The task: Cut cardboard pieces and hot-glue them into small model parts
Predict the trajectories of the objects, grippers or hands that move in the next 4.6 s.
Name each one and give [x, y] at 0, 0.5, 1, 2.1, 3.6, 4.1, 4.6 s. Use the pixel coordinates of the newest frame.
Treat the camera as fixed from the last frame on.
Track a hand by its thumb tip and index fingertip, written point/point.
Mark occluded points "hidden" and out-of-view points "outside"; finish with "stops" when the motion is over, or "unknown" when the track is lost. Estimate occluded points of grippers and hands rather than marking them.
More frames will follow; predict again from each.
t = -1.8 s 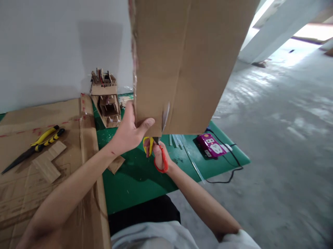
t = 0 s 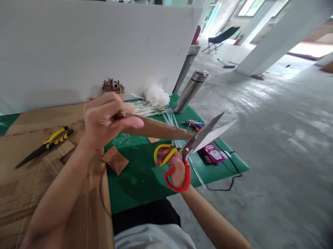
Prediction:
large cardboard sheet: [153, 129] [150, 161] [202, 138] [208, 84] [192, 98] [188, 97] [187, 98]
scissors with red and yellow handles: [184, 154] [201, 176] [241, 186] [165, 179] [157, 170] [155, 168] [153, 165]
left hand: [142, 120]/[136, 118] [157, 225]/[155, 214] [134, 170]/[136, 150] [130, 119]/[128, 136] [134, 120]/[124, 136] [130, 120]/[123, 136] [130, 119]/[121, 135]
right hand: [174, 155]/[164, 156] [184, 173]/[176, 188] [200, 173]/[197, 176] [157, 184]/[152, 176] [148, 169]/[147, 168] [144, 168]/[150, 171] [143, 167]/[150, 170]

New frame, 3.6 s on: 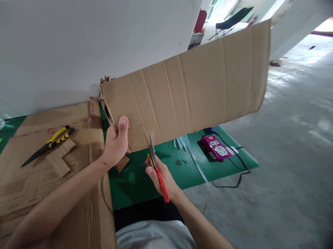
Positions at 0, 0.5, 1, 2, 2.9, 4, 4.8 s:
large cardboard sheet: [187, 93] [183, 92] [182, 93] [180, 92] [181, 91] [164, 87] [165, 93]
scissors with red and yellow handles: [156, 168] [154, 166] [152, 163] [151, 161] [151, 159] [148, 150] [148, 148]
left hand: [126, 119]/[119, 136] [123, 119]/[118, 135] [123, 118]/[116, 134] [122, 120]/[114, 134] [123, 121]/[114, 135] [121, 115]/[119, 130] [125, 117]/[124, 127]
right hand: [146, 167]/[146, 166] [142, 166]/[149, 169] [141, 165]/[150, 168] [140, 164]/[149, 168] [139, 164]/[148, 167] [138, 153]/[138, 152] [139, 150]/[146, 156]

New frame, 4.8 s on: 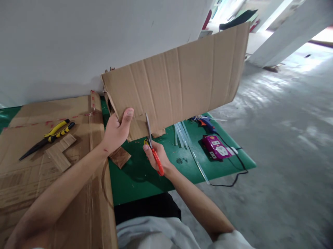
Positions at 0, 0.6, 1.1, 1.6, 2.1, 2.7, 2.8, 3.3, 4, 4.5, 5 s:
large cardboard sheet: [178, 86] [176, 88] [176, 89] [178, 88] [180, 87] [180, 90] [184, 91] [188, 91] [189, 92] [192, 91] [189, 91]
left hand: [133, 110]/[130, 122] [131, 111]/[133, 120] [130, 111]/[133, 120] [131, 110]/[133, 120] [131, 111]/[133, 118] [133, 112]/[138, 116] [135, 112]/[139, 116] [137, 115]/[140, 121] [138, 114]/[141, 119] [137, 114]/[139, 121] [147, 123]/[144, 117]

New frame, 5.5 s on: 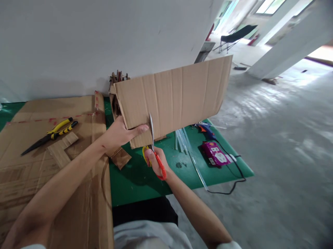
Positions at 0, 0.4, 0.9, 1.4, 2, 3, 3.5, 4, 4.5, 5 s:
large cardboard sheet: [176, 99] [195, 97] [190, 101] [204, 103] [198, 101] [191, 99] [164, 109] [162, 139] [161, 146] [161, 144]
scissors with red and yellow handles: [153, 147] [153, 149] [152, 149] [153, 151] [153, 150] [151, 149] [158, 165] [220, 173] [211, 147] [211, 147]
left hand: [147, 129]/[146, 119] [145, 129]/[140, 118] [144, 129]/[140, 119] [146, 131]/[145, 124] [146, 131]/[145, 123] [144, 123]/[142, 119] [140, 113]/[137, 117] [146, 132]/[146, 131] [142, 142]/[142, 135] [139, 138]/[138, 136]
right hand: [147, 150]/[149, 160] [145, 151]/[149, 160] [144, 152]/[145, 158] [145, 153]/[146, 159] [144, 151]/[150, 161] [145, 156]/[141, 155] [159, 174]/[151, 175] [230, 185]/[197, 177] [218, 146]/[194, 146] [215, 147]/[195, 147]

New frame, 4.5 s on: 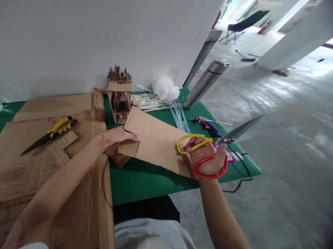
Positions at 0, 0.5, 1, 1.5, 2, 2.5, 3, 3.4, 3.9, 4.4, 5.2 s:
large cardboard sheet: [162, 145] [162, 142] [164, 143] [163, 145] [174, 113] [193, 67] [193, 88] [185, 97] [187, 103] [188, 97] [192, 94]
scissors with red and yellow handles: [216, 145] [216, 145] [218, 145] [219, 145] [235, 171] [159, 167] [159, 157] [156, 154] [156, 151] [153, 155] hidden
small rectangular cardboard piece: [128, 148] [125, 145] [115, 144] [114, 144] [117, 143] [118, 148] [127, 151] [130, 151] [130, 151] [127, 148] [126, 147]
left hand: [141, 141]/[142, 134] [139, 136]/[138, 135] [137, 124]/[132, 134] [137, 126]/[132, 133] [133, 105]/[132, 120] [112, 98]/[113, 121] [127, 108]/[125, 128] [132, 110]/[128, 130] [137, 111]/[132, 131] [133, 105]/[126, 126] [131, 105]/[125, 125]
right hand: [224, 144]/[197, 144] [221, 145]/[198, 145] [221, 145]/[199, 145] [221, 144]/[199, 146] [227, 177]/[196, 172] [152, 171]/[150, 168] [151, 159]/[149, 161] [148, 155]/[147, 159] [148, 154]/[146, 157] [144, 157]/[145, 154] unknown

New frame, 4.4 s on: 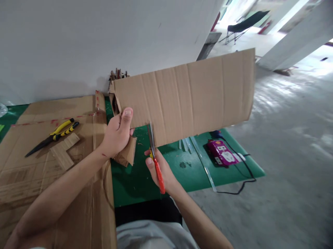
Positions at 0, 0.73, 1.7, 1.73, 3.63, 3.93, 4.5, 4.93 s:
large cardboard sheet: [187, 100] [191, 97] [197, 104] [197, 104] [156, 164] [170, 137] [178, 126] [129, 122]
scissors with red and yellow handles: [154, 156] hidden hidden hidden hidden [230, 147] [198, 165] [201, 179]
small rectangular cardboard piece: [129, 150] [128, 149] [130, 152] [130, 152] [112, 145] [111, 136] [115, 154] [77, 130]
left hand: [134, 108]/[127, 128] [131, 108]/[126, 127] [137, 112]/[131, 131] [137, 112]/[131, 132] [130, 106]/[117, 124] [120, 96]/[124, 103] [132, 110]/[127, 113] [104, 85]/[89, 93]

